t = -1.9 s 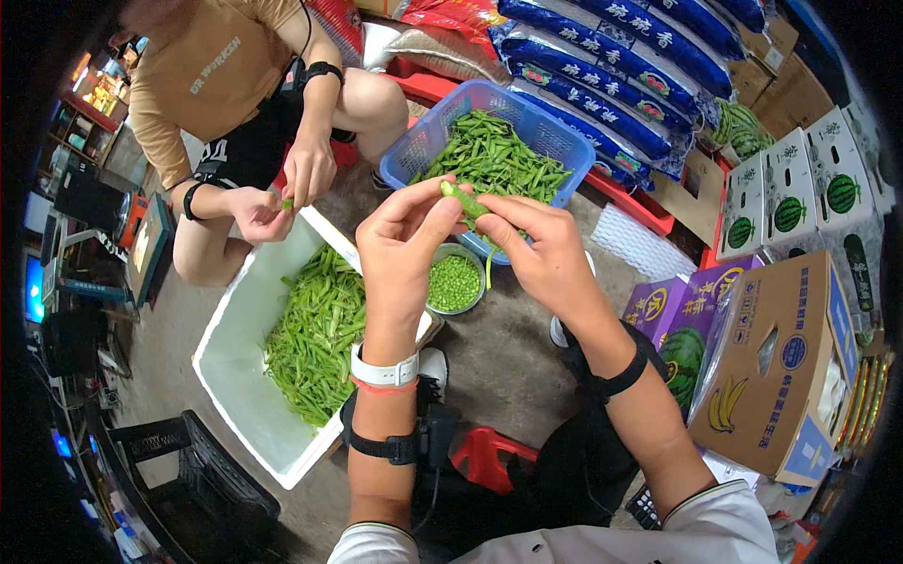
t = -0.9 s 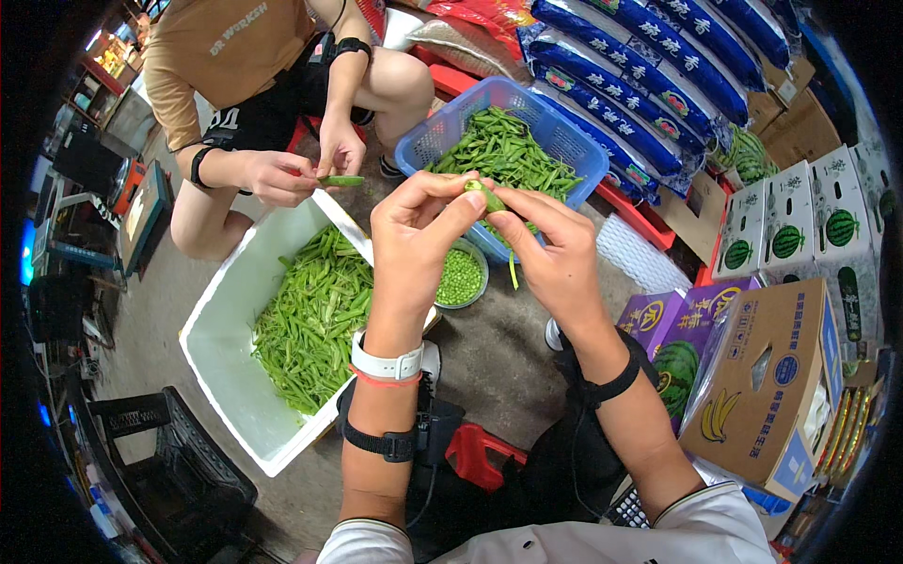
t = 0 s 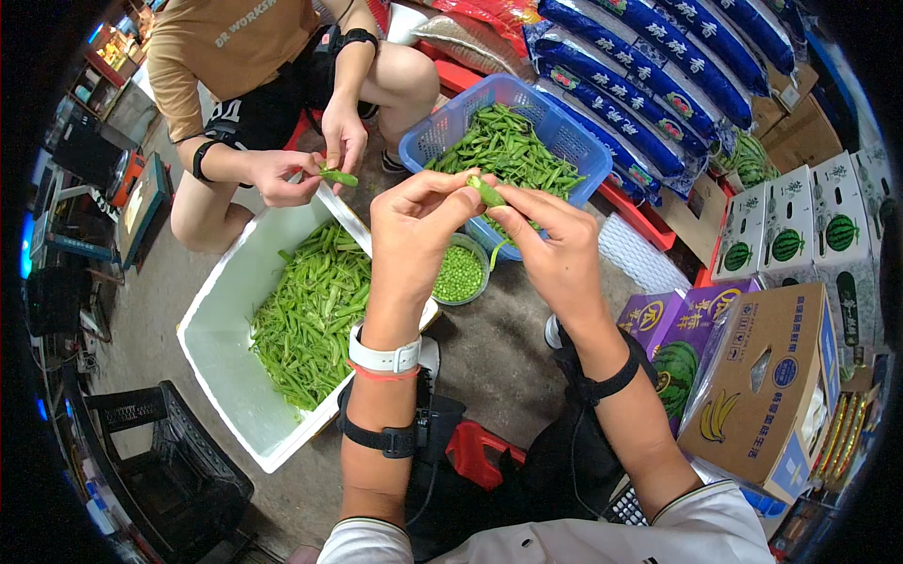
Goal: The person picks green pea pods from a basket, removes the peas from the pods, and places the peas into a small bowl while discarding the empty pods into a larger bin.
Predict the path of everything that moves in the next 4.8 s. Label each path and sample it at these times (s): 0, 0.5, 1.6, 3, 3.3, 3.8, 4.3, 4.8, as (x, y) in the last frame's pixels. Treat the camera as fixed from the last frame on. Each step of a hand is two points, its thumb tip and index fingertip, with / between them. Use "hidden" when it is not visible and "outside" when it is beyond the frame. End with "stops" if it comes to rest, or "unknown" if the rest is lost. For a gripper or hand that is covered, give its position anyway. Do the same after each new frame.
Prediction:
green pea pod: (488, 195) (487, 197) (474, 211) (482, 230) (479, 235) (470, 235) (466, 237) hidden
left hand: (472, 189)/(479, 175) (464, 187)/(476, 183) (460, 198)/(466, 199) (465, 203)/(471, 208) (459, 204)/(463, 212) (453, 205)/(456, 209) (446, 210)/(447, 216) (468, 224)/(456, 234)
right hand: (503, 213)/(499, 186) (505, 212)/(502, 185) (484, 230)/(480, 219) (494, 248)/(483, 238) (484, 262)/(471, 236) (479, 259)/(463, 233) (474, 250)/(457, 237) (493, 290)/(492, 288)

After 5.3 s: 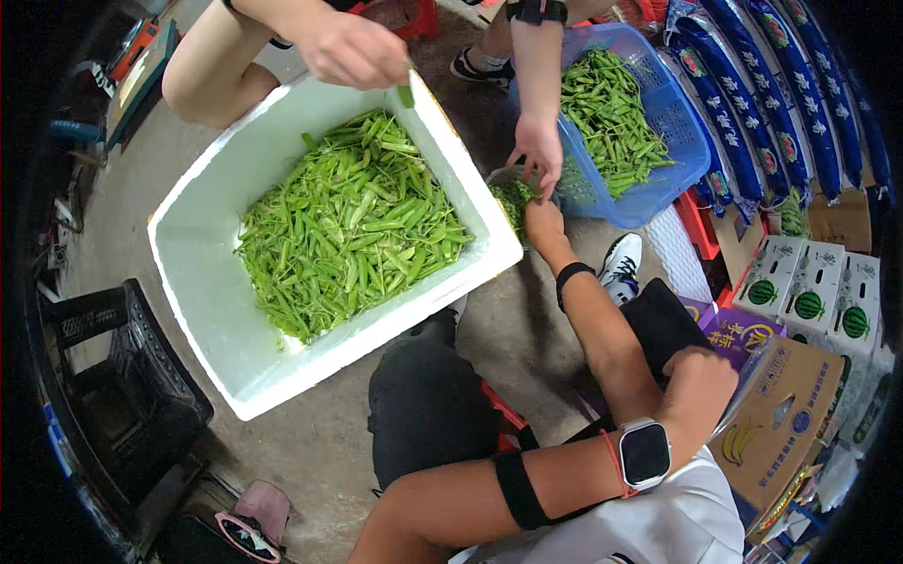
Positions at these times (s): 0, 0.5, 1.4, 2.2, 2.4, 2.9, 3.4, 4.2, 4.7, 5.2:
green pea pod: hidden hidden (528, 218) (546, 218) (550, 214) hidden hidden hidden hidden hidden
green pea pod: hidden hidden hidden hidden hidden hidden hidden hidden (731, 160) (711, 140)
green pea pod: hidden hidden hidden hidden hidden hidden hidden (689, 145) (725, 129) (718, 136)
left hand: (697, 387)/(697, 393) (684, 365)/(686, 371) (735, 371)/(736, 373) (765, 378)/(764, 378) (767, 380)/(762, 376) (756, 353)/(756, 359) (747, 340)/(746, 347) (715, 260)/(700, 246) (748, 182)/(739, 151) (726, 151)/(712, 130)
right hand: (531, 213)/(532, 214) (526, 217)/(529, 222) (521, 209)/(542, 217) (536, 214)/(553, 219) (555, 212)/(538, 204) (625, 139)/(623, 134) (605, 185)/(600, 175) (687, 128)/(679, 131) (752, 167)/(736, 156) (739, 134)/(727, 126)

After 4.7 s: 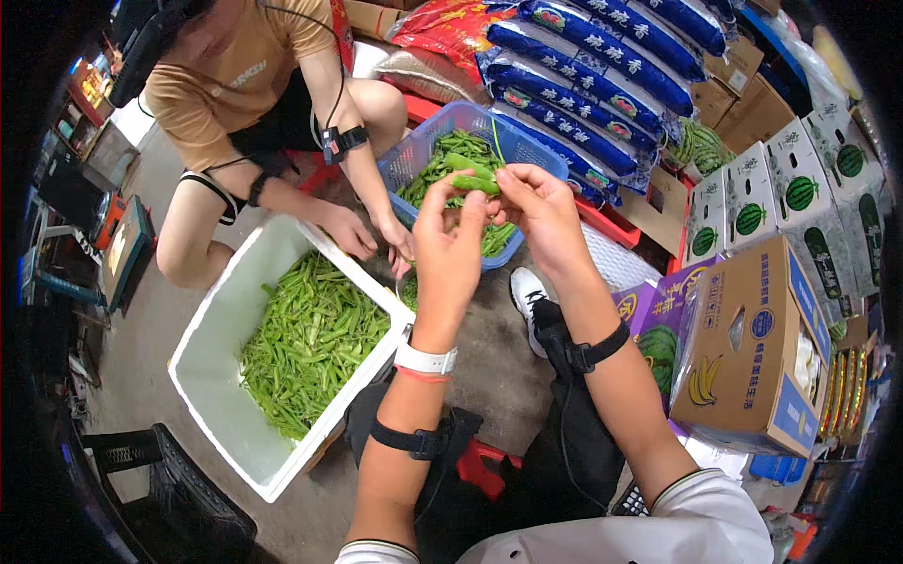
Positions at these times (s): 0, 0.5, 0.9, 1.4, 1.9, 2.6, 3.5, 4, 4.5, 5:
green pea pod: (476, 185) (452, 184) (455, 186) (454, 198) (469, 190) (459, 187) (452, 192) (454, 201) (462, 200) (463, 198)
green pea pod: (468, 166) (470, 173) (482, 199) (527, 198) (517, 203) (508, 203) (502, 202) (504, 203) (505, 227) (502, 229)
left hand: (481, 193)/(475, 175) (446, 189)/(443, 180) (439, 187)/(444, 184) (442, 196)/(441, 194) (450, 180)/(452, 175) (450, 180)/(448, 173) (446, 189)/(442, 182) (444, 192)/(442, 187) (443, 189)/(444, 186) (443, 185)/(443, 180)
right hand: (504, 174)/(494, 174) (488, 158)/(474, 161) (485, 152)/(468, 184) (489, 198)/(494, 185) (483, 199)/(483, 192) (470, 195)/(462, 197) (459, 195)/(455, 195) (464, 196)/(455, 199) (467, 194)/(456, 200) (469, 186)/(457, 194)

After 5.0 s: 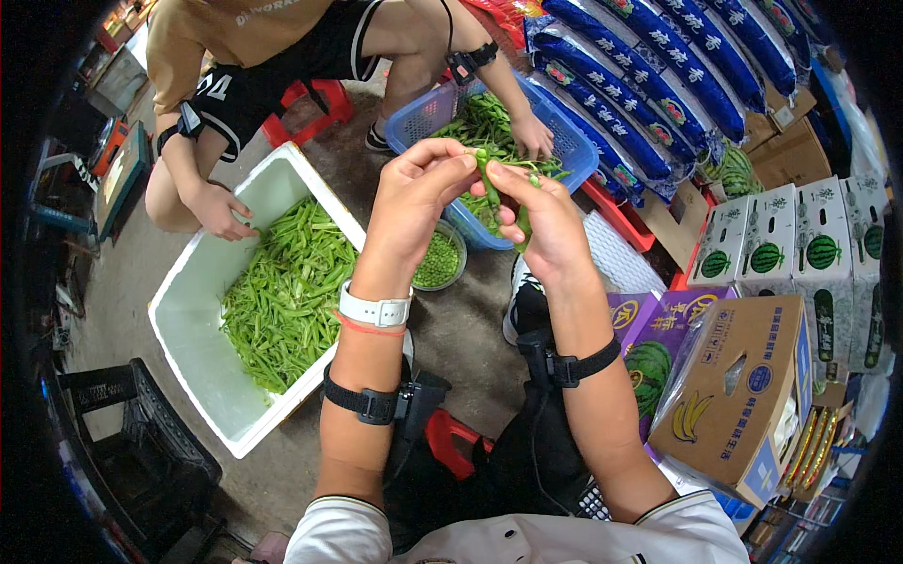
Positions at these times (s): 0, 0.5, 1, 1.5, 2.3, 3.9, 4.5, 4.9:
green pea pod: (487, 178) (485, 180) (479, 173) (470, 185) (458, 189) (450, 248) (436, 258) (436, 260)
green pea pod: (525, 221) (520, 222) (522, 187) (511, 185) (493, 193) (476, 235) (468, 279) (466, 279)
left hand: (467, 159)/(468, 152) (467, 160)/(467, 156) (473, 161)/(466, 155) (461, 164)/(459, 153) (452, 169)/(450, 165) (435, 239)/(436, 229) (429, 253)/(429, 248) (429, 257)/(432, 254)
right hand: (496, 165)/(481, 170) (498, 163)/(477, 169) (487, 165)/(474, 171) (478, 166)/(466, 180) (462, 189)/(455, 203) (456, 256)/(451, 260) (438, 264)/(435, 264) (438, 258)/(434, 262)

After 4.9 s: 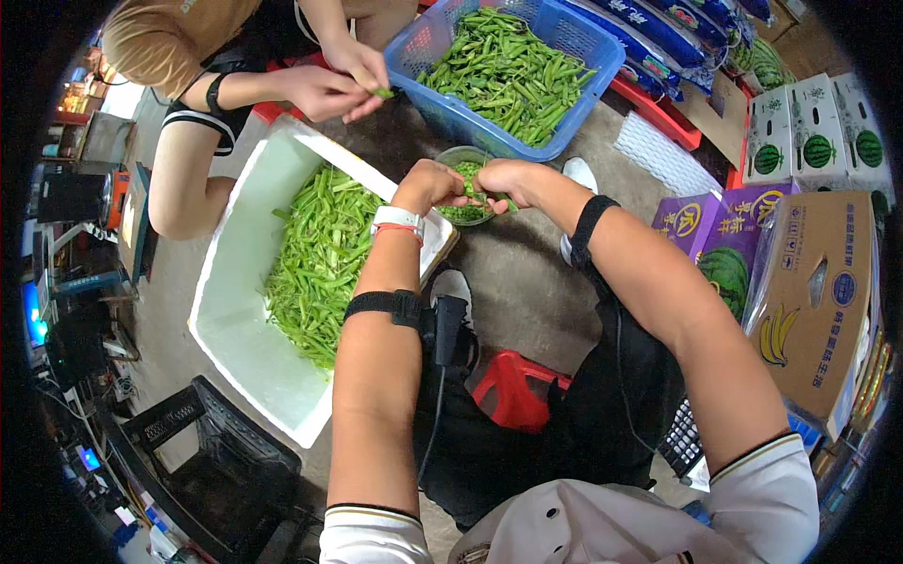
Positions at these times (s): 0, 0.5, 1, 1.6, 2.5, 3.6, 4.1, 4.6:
green pea pod: (509, 203) hidden hidden hidden hidden hidden (541, 206) (567, 152)
left hand: (463, 187)/(466, 184) (469, 189)/(469, 187) (459, 189)/(463, 186) (450, 180)/(440, 178) (339, 215)/(328, 220) (389, 218)/(370, 224) (418, 206)/(394, 203) (525, 179)/(522, 142)
right hand: (473, 186)/(470, 191) (462, 181)/(470, 192) (462, 177)/(471, 193) (479, 177)/(495, 194) (602, 316)/(604, 323) (563, 274)/(559, 281) (522, 151)/(508, 174) (633, 96)/(532, 100)

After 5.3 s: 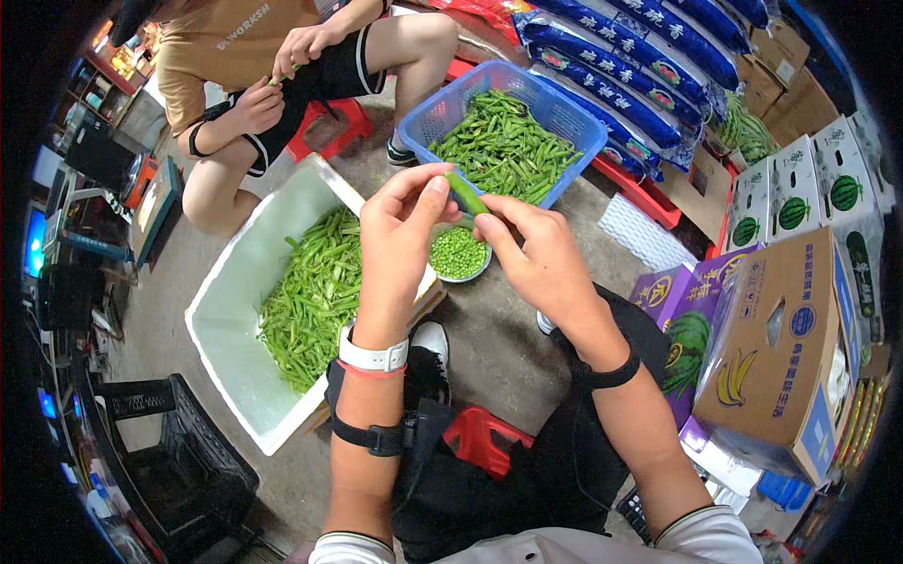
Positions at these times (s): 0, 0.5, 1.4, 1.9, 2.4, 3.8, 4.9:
green pea pod: (467, 195) (448, 200) (461, 229) (451, 234) (451, 237) hidden hidden
left hand: (444, 183)/(450, 171) (424, 187)/(426, 175) (441, 203)/(452, 195) (431, 208)/(442, 198) (434, 214)/(437, 205) (580, 300)/(583, 303) (618, 319)/(622, 321)
right hand: (482, 223)/(481, 205) (461, 227)/(458, 209) (464, 221)/(451, 234) (459, 229)/(442, 245) (452, 261)/(441, 260) (477, 252)/(481, 256) (472, 269)/(477, 273)

